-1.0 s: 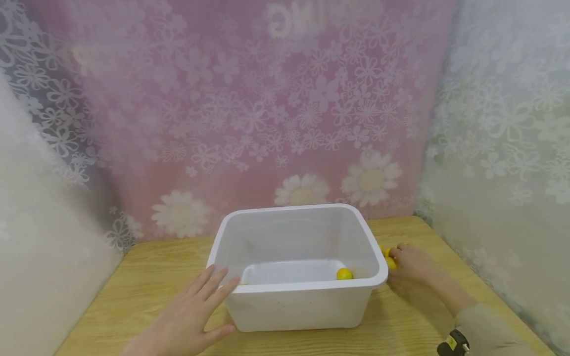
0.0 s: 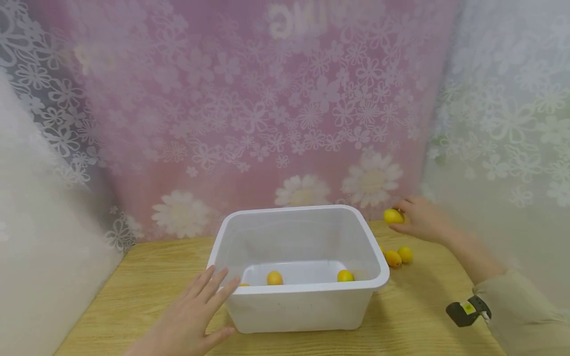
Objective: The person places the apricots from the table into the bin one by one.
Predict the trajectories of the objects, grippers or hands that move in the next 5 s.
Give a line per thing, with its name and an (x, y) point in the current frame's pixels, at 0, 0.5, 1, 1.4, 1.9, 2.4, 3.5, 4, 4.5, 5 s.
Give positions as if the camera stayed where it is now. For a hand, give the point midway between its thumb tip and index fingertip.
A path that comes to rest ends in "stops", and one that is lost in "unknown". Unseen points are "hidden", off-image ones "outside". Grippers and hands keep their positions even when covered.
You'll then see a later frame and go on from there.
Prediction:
yellow apricot: (394, 217) (386, 204) (364, 202) (351, 208) (313, 283) stops
right hand: (397, 220) (388, 205) (366, 205) (354, 209) (355, 208) (378, 215) (409, 249) (412, 256) (409, 256) (415, 259)

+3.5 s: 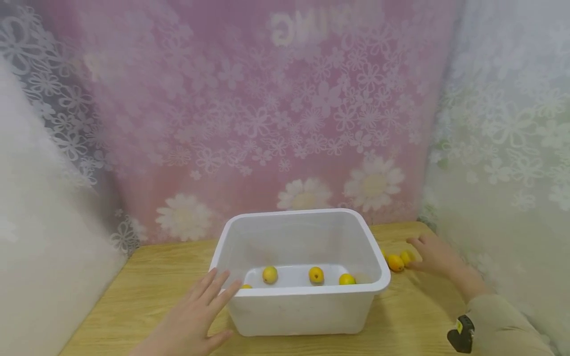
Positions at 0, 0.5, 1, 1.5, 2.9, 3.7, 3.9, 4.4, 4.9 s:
yellow apricot: (406, 259) (406, 259) (409, 260) (414, 264) (411, 243) (393, 229) (383, 222) (356, 216) (341, 229)
right hand: (411, 253) (414, 260) (412, 260) (418, 263) (413, 243) (392, 227) (385, 220) (361, 216) (349, 220)

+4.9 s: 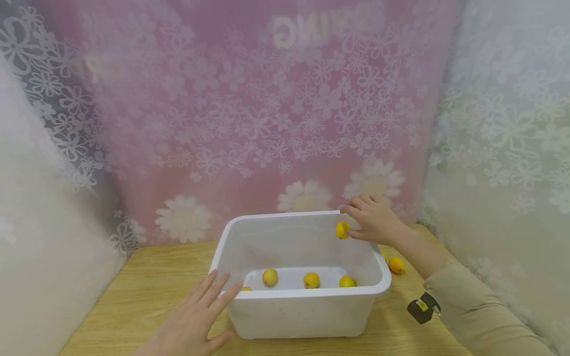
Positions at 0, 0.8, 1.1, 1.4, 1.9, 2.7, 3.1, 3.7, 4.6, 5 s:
yellow apricot: (342, 230) (315, 278) (315, 278) (315, 278) hidden hidden hidden hidden hidden hidden
orange apricot: (396, 265) (396, 265) (396, 265) (396, 265) (396, 265) (396, 264) (397, 266) (402, 257) (395, 231) (384, 222)
right hand: (350, 222) (393, 232) (403, 245) (404, 255) (404, 264) (400, 265) (400, 267) (404, 257) (399, 232) (388, 222)

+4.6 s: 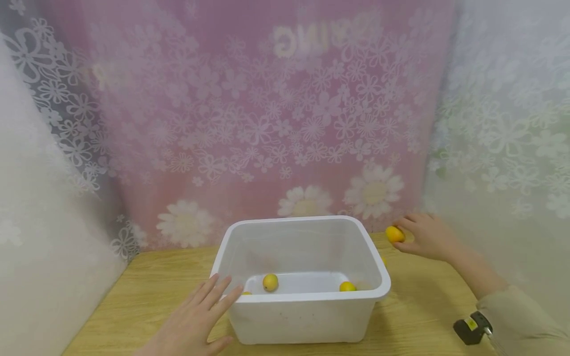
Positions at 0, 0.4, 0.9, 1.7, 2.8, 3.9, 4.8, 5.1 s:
orange apricot: (395, 234) (383, 225) (363, 223) (349, 224) (335, 277) stops
right hand: (399, 236) (387, 226) (367, 226) (353, 225) (385, 245) (380, 282) (384, 273) (385, 268)

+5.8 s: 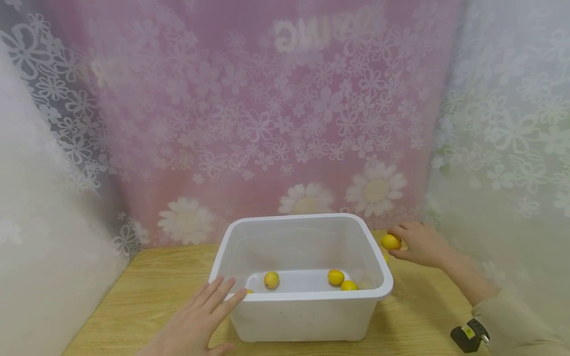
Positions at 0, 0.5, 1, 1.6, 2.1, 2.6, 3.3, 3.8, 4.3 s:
yellow-orange apricot: (391, 242) (390, 224) (372, 215) (352, 223) (324, 274) stops
right hand: (394, 245) (392, 227) (376, 218) (355, 225) (352, 225) (370, 224) (376, 248) unknown

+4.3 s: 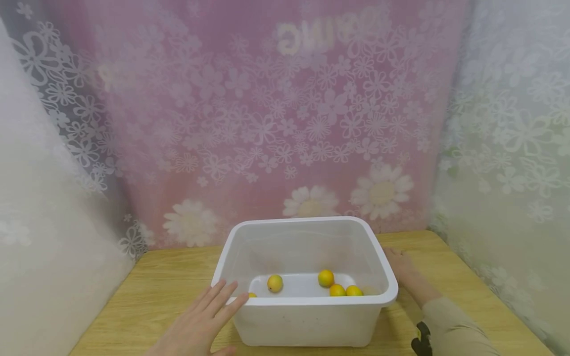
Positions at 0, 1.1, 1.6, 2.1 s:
right hand: (384, 259) (395, 264) (399, 256) unknown

